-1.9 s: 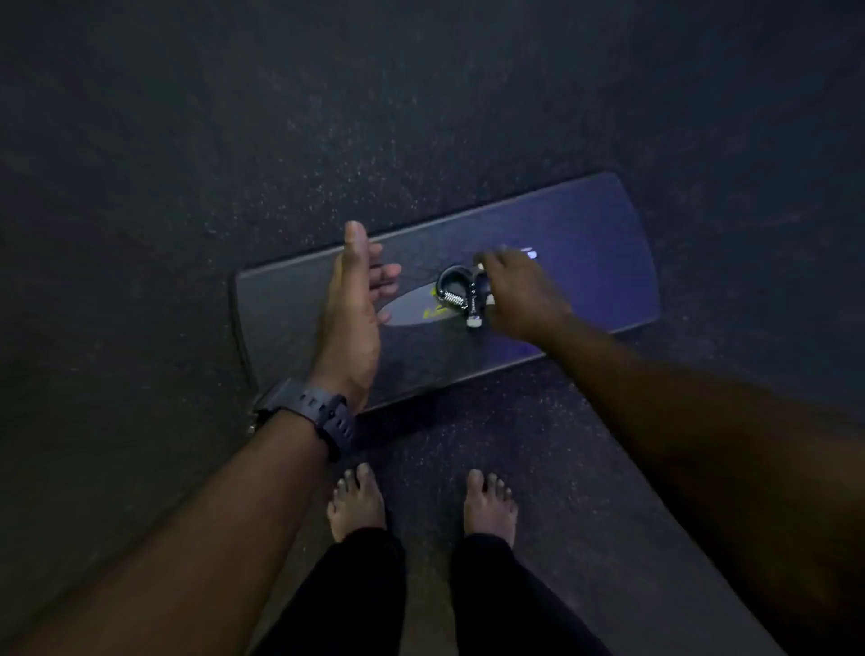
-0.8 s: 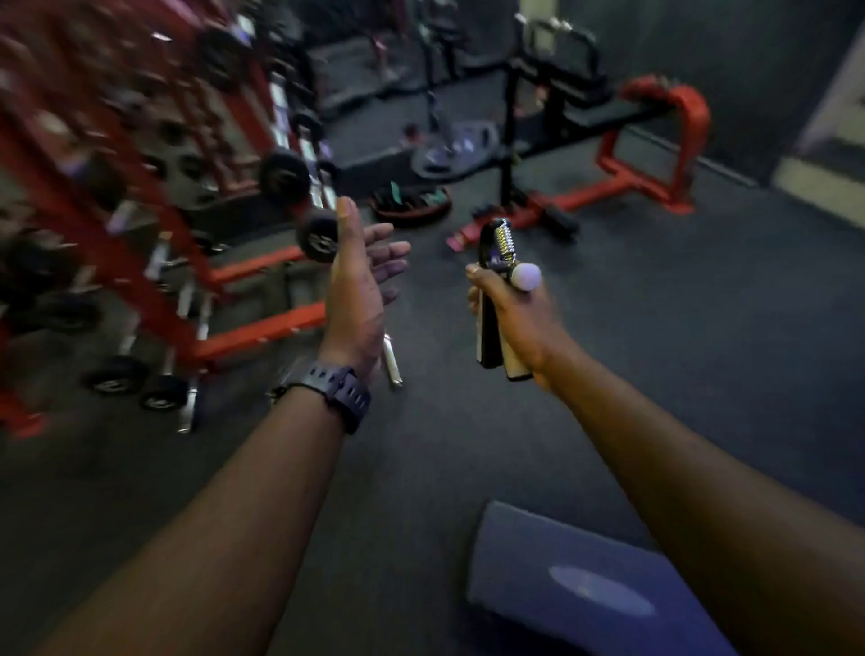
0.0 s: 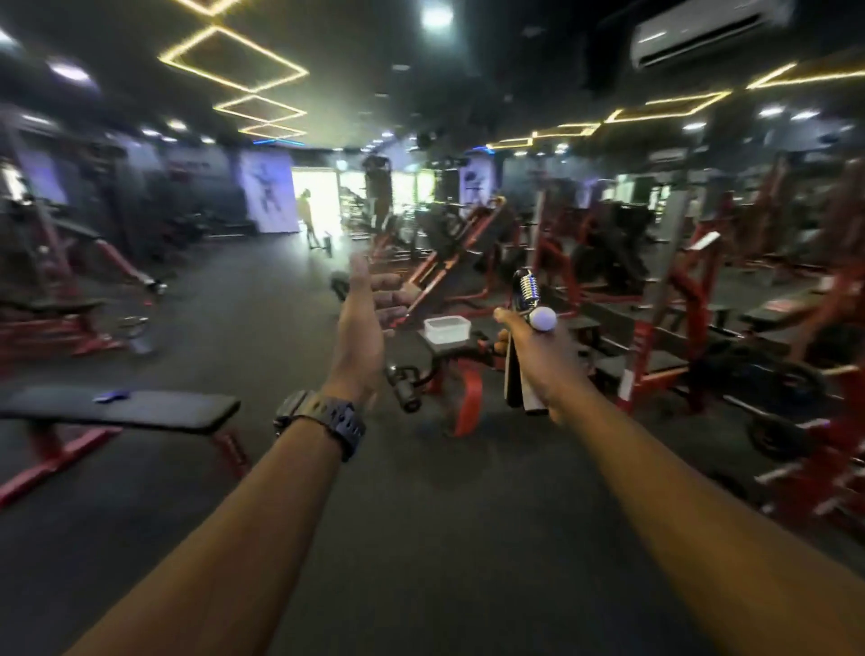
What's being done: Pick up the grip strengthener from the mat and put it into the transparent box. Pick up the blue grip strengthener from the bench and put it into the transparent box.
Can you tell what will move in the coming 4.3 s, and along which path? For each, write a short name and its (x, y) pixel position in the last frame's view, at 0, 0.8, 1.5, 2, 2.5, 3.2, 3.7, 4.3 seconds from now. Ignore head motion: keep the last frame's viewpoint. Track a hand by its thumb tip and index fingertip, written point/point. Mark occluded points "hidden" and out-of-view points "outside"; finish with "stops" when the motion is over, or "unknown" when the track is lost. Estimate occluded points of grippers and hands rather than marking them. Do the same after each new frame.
black and gray grip strengthener: (524, 335) (495, 317) (450, 269) (446, 269) (455, 275) (452, 311) (454, 328) (457, 270)
left hand: (352, 255)/(403, 286) (404, 278)/(429, 293) (416, 256)/(430, 268) (419, 255)/(430, 265) (433, 258)/(441, 268) (435, 279)/(441, 288) (438, 281)/(443, 292) (430, 239)/(433, 247)
right hand: (493, 310)/(494, 336) (477, 315)/(474, 320) (445, 276)/(444, 283) (443, 275)/(444, 281) (451, 281)/(452, 285) (446, 312)/(454, 312) (455, 324)/(459, 324) (440, 248)/(440, 252)

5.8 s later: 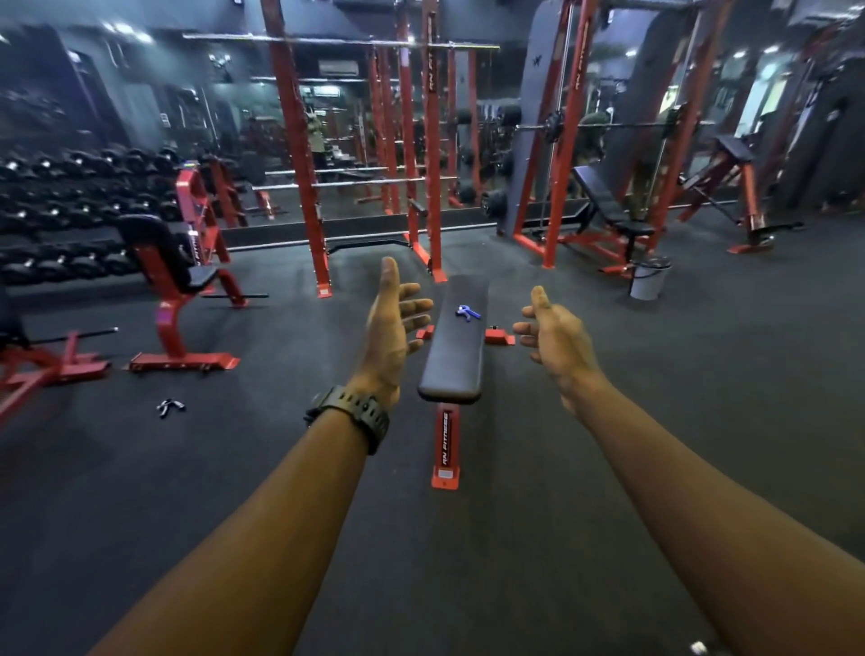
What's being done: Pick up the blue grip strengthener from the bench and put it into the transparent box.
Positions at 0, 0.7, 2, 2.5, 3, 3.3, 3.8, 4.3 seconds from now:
blue grip strengthener: (468, 312) (468, 312) (468, 312) (468, 312) (462, 312) (461, 309) (466, 247) (421, 199)
left hand: (388, 264)/(426, 286) (374, 238)/(398, 254) (401, 206)/(412, 221) (433, 230)/(442, 244) (443, 261)/(451, 271) (449, 256)/(456, 267) (459, 212)/(467, 226) (442, 173)/(448, 189)
right hand: (537, 287)/(519, 313) (472, 264)/(462, 284) (444, 237)/(441, 249) (460, 264)/(459, 273) (459, 313)/(470, 309) (457, 307)/(463, 308) (462, 240)/(463, 244) (426, 198)/(441, 210)

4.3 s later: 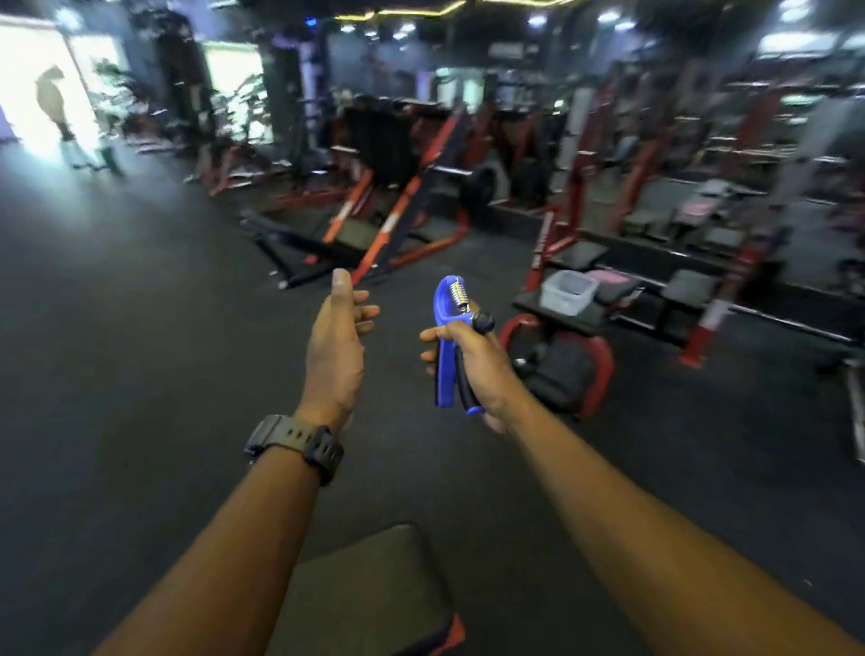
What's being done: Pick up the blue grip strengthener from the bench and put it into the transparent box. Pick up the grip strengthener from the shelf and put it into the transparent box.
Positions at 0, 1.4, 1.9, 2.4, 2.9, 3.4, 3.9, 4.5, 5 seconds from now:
blue grip strengthener: (456, 341) (743, 231) (688, 221) (619, 229) (573, 273) (564, 289) (593, 212) hidden hidden
left hand: (336, 274)/(376, 296) (678, 188)/(685, 210) (643, 184)/(644, 202) (596, 194)/(600, 207) (566, 214)/(569, 227) (560, 220)/(565, 232) (610, 152)/(615, 165) (720, 109)/(733, 123) (814, 84)/(843, 97)
right hand: (436, 335)/(423, 335) (715, 242)/(710, 240) (666, 230)/(660, 233) (606, 239)/(605, 238) (567, 276)/(576, 274) (561, 287)/(568, 289) (648, 171)/(647, 177) (786, 117)/(778, 130) outside

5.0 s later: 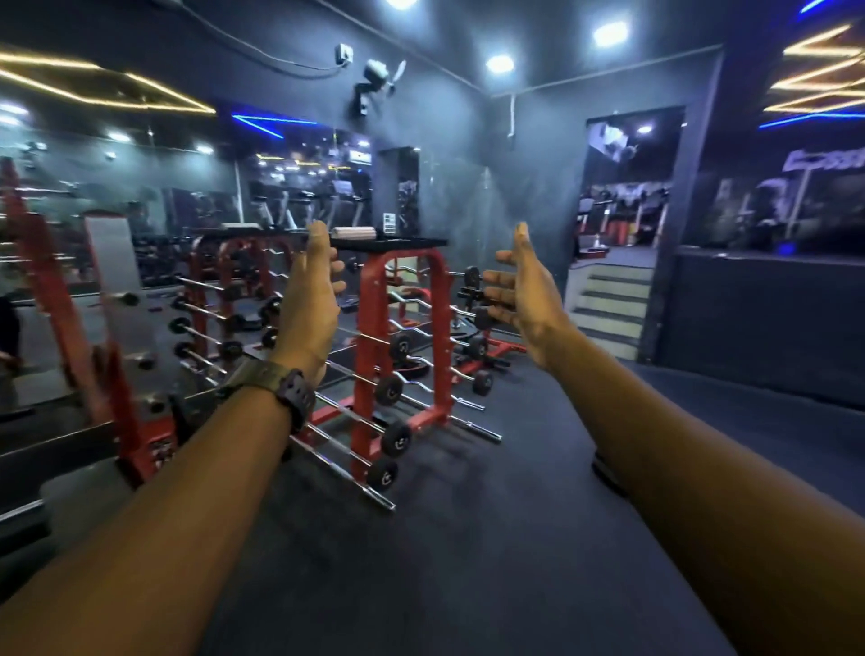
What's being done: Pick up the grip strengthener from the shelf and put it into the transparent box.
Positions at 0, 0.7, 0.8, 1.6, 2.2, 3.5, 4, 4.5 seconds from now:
left hand: (315, 228)/(342, 247) (331, 225)/(366, 244) (324, 222)/(361, 241) (440, 193)/(448, 211) (446, 203)/(450, 214) (415, 207)/(406, 210) (401, 210)/(398, 214) (394, 207)/(385, 211)
right hand: (520, 230)/(492, 256) (517, 235)/(498, 257) (504, 235)/(487, 257) (518, 199)/(498, 214) (492, 204)/(480, 215) (417, 211)/(409, 220) (396, 241)/(390, 238) (393, 232)/(394, 236)

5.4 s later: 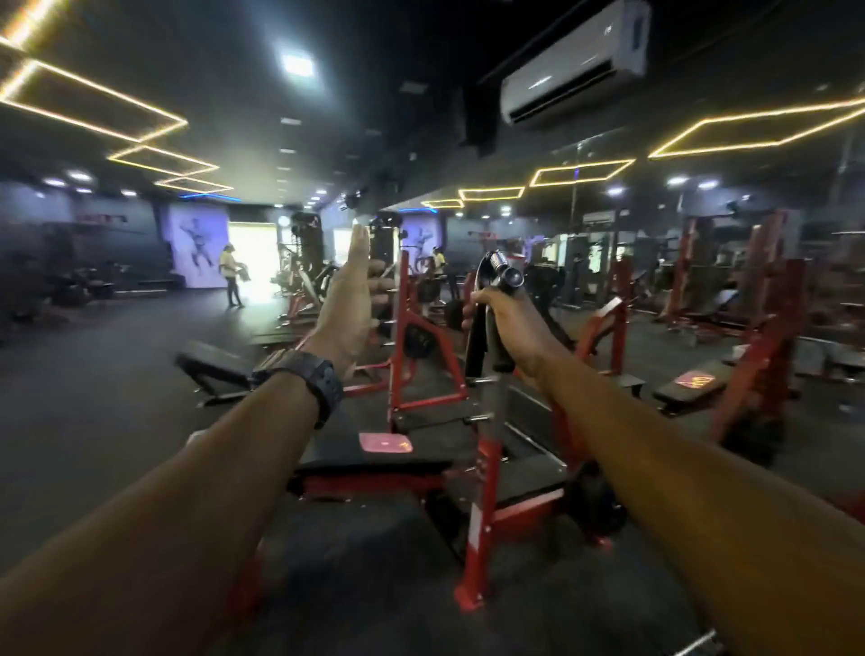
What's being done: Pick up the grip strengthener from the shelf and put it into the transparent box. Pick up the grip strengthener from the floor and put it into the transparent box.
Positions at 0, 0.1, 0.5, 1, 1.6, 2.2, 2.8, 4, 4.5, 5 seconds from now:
black grip strengthener: (492, 311) (431, 329) (265, 412) (212, 435) (224, 379) (227, 366) (230, 383) (226, 368) hidden hidden
left hand: (358, 230)/(396, 264) (273, 245)/(323, 282) (40, 349)/(115, 372) (39, 380)/(102, 396) (134, 334)/(163, 350) (160, 338)/(180, 350) (186, 350)/(199, 361) (141, 339)/(145, 348) (65, 320)/(40, 338) (77, 329)/(32, 354)
right hand: (475, 297)/(468, 298) (403, 321)/(399, 323) (240, 404)/(244, 405) (203, 429)/(203, 429) (212, 374)/(219, 377) (222, 369)/(227, 367) (227, 394)/(238, 387) (150, 347)/(147, 357) (58, 333)/(43, 351) (30, 341)/(19, 367)

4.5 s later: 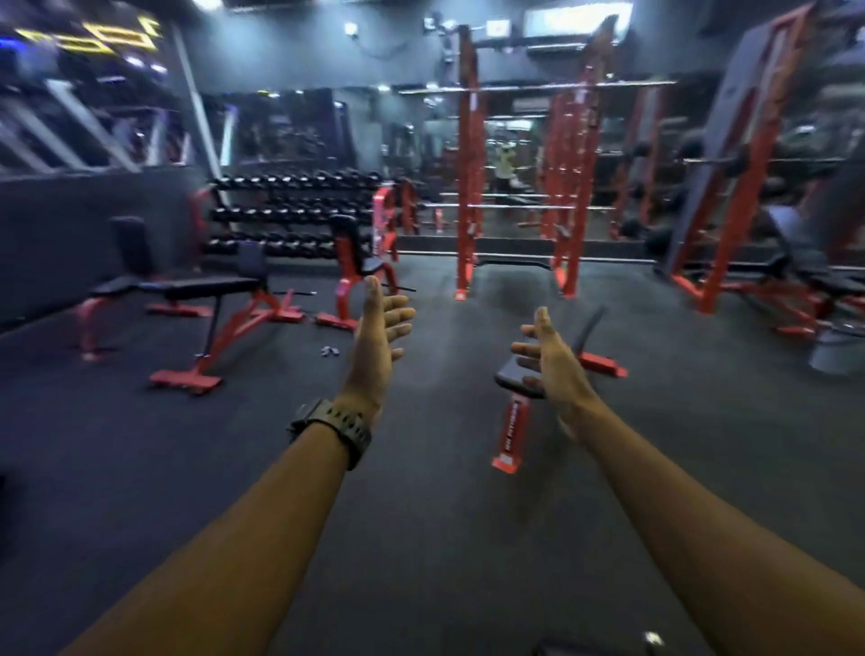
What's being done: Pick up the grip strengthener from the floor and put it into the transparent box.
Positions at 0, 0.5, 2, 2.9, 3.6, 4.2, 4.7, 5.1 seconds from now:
left hand: (359, 285)/(401, 303) (93, 298)/(177, 311) (230, 241)/(257, 255) (278, 228)/(289, 240) (292, 233)/(300, 244) (300, 274)/(306, 282) (306, 322)/(311, 329) (305, 313)/(310, 320)
right hand: (526, 315)/(504, 333) (301, 295)/(291, 326) (314, 255)/(319, 280) (322, 237)/(325, 252) (321, 243)/(326, 260) (321, 290)/(326, 297) (323, 346)/(330, 342) (321, 338)/(327, 337)

